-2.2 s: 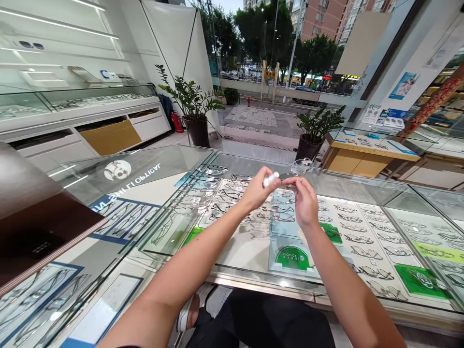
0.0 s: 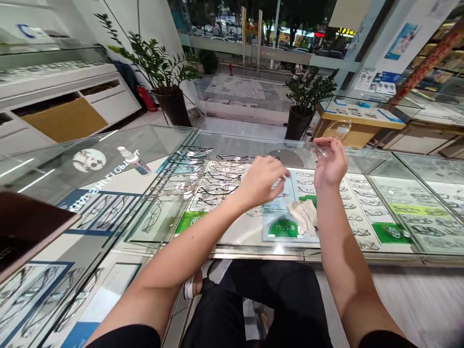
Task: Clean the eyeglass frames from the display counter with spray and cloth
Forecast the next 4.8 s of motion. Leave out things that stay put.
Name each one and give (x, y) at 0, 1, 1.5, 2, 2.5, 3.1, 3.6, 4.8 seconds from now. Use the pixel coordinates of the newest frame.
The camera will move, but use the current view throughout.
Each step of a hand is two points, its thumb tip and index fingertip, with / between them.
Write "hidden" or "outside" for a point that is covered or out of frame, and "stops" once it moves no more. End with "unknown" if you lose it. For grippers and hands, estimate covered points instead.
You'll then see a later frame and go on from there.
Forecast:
beige cleaning cloth: (304, 215) (304, 216) (269, 157) (262, 152) (265, 152) (270, 153) (272, 157) (269, 157)
thin gold metal eyeglasses: (333, 138) (323, 141) (310, 141) (280, 150) (275, 153) (269, 162) stops
left hand: (279, 180)/(282, 178) (296, 204)/(299, 205) (264, 143)/(255, 142) (257, 148)/(255, 149) (258, 146)/(260, 150) (269, 158)/(271, 156) (271, 158)/(268, 161) (261, 149)/(267, 161)
right hand: (334, 141)/(324, 144) (326, 140)/(316, 145) (310, 145)/(302, 148) (284, 157)/(276, 163) (276, 161)/(268, 170) (271, 165)/(266, 174) (265, 169)/(260, 180) (267, 170)/(262, 174)

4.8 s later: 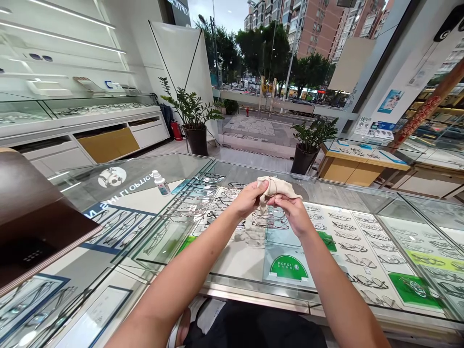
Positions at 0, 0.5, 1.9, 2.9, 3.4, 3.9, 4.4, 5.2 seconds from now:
beige cleaning cloth: (277, 189) (277, 189) (275, 190) (283, 199) (282, 204) (278, 204) (282, 209) (279, 211)
thin gold metal eyeglasses: (275, 193) (275, 196) (274, 196) (292, 181) (286, 185) (286, 185) (285, 185) (293, 183)
left hand: (270, 181)/(274, 191) (278, 190)/(275, 193) (277, 190)/(275, 190) (278, 190)/(284, 199) (284, 197)/(283, 204) (287, 195)/(287, 199) (287, 200)/(289, 196) (276, 188)/(277, 200)
right hand: (274, 199)/(270, 203) (273, 200)/(269, 203) (273, 199)/(270, 202) (293, 188)/(288, 189) (286, 189)/(281, 190) (284, 190)/(282, 193) (284, 190)/(282, 192) (303, 197)/(298, 199)

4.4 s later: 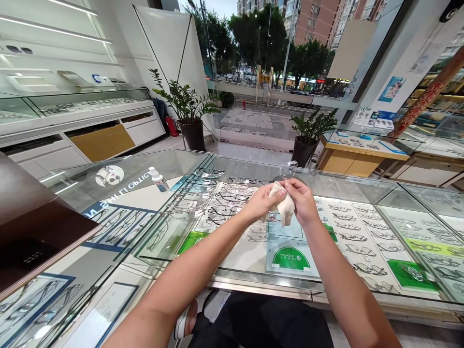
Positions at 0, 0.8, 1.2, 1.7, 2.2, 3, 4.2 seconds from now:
beige cleaning cloth: (283, 202) (281, 205) (280, 228) (274, 202) (278, 202) (280, 196) (268, 198)
thin gold metal eyeglasses: (286, 178) (295, 176) (284, 197) (274, 187) (278, 190) (283, 186) (277, 197)
left hand: (289, 193)/(290, 190) (277, 181)/(278, 194) (282, 208)/(277, 214) (281, 194)/(282, 195) (284, 192)/(280, 198) (278, 185)/(278, 191) (280, 196)/(277, 194)
right hand: (285, 184)/(283, 185) (306, 190)/(300, 192) (295, 204)/(293, 208) (283, 184)/(281, 183) (284, 186)/(284, 187) (291, 181)/(289, 185) (277, 198)/(278, 204)

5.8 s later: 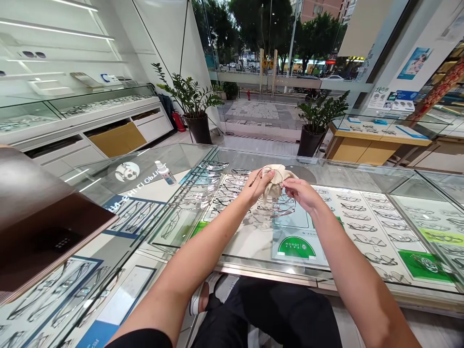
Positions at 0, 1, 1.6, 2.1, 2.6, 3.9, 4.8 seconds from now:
beige cleaning cloth: hidden (283, 186) (323, 200) stops
thin gold metal eyeglasses: (280, 184) (306, 165) (331, 160) (338, 151) (304, 167) (304, 95) (295, 97)
right hand: (280, 183)/(281, 187) (309, 165)/(309, 169) (335, 158)/(331, 160) (336, 155)/(333, 158) (312, 163)/(308, 165) (361, 133)/(365, 114) (350, 108)/(350, 99)

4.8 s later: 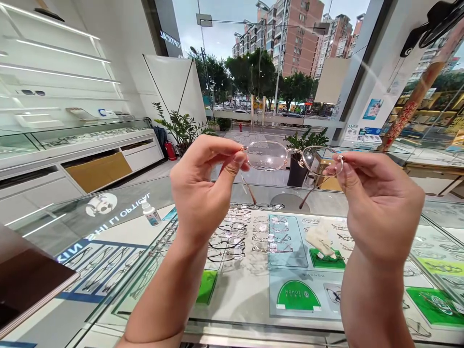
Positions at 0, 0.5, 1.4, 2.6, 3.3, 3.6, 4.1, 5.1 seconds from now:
thin gold metal eyeglasses: (292, 158) (299, 160) (292, 157) (290, 157) (289, 153) (288, 151) (286, 158) (275, 187)
left hand: (247, 154)/(244, 153) (254, 159)/(252, 156) (253, 154)/(252, 149) (251, 153)/(249, 148) (253, 160)/(257, 153) (249, 158)/(254, 153) (246, 154)/(254, 153) (261, 166)/(263, 166)
right hand: (339, 166)/(337, 158) (344, 163)/(346, 157) (340, 165)/(336, 158) (340, 161)/(337, 157) (339, 150)/(332, 148) (336, 150)/(329, 148) (325, 154)/(317, 147) (277, 187)/(280, 190)

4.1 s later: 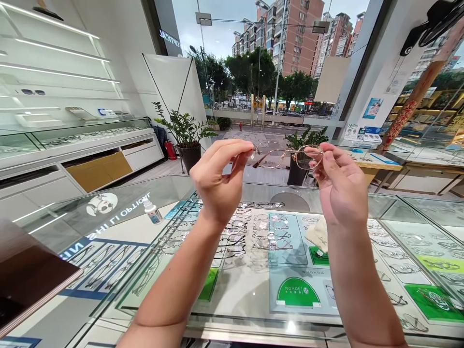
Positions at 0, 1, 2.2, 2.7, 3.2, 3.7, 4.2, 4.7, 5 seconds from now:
thin gold metal eyeglasses: (286, 156) (274, 185) (277, 166) (277, 186) (271, 202) hidden hidden hidden hidden
black-rimmed eyeglasses: (270, 205) (270, 205) (270, 205) (270, 205) (270, 205) (270, 205) (282, 203) (304, 183) hidden
left hand: (246, 152)/(254, 150) (261, 164)/(263, 164) (284, 175)/(279, 182) (270, 188)/(271, 191) (266, 208)/(269, 210) (267, 206)/(270, 208) (270, 209)/(271, 209) (275, 186)/(281, 179) (268, 200)/(280, 176)
right hand: (324, 152)/(316, 146) (277, 184)/(279, 187) (281, 177)/(276, 177) (304, 169)/(302, 166) (296, 170)/(299, 167) (295, 171)/(294, 170) (291, 173)/(286, 174) (282, 189)/(279, 194) (286, 188)/(285, 194)

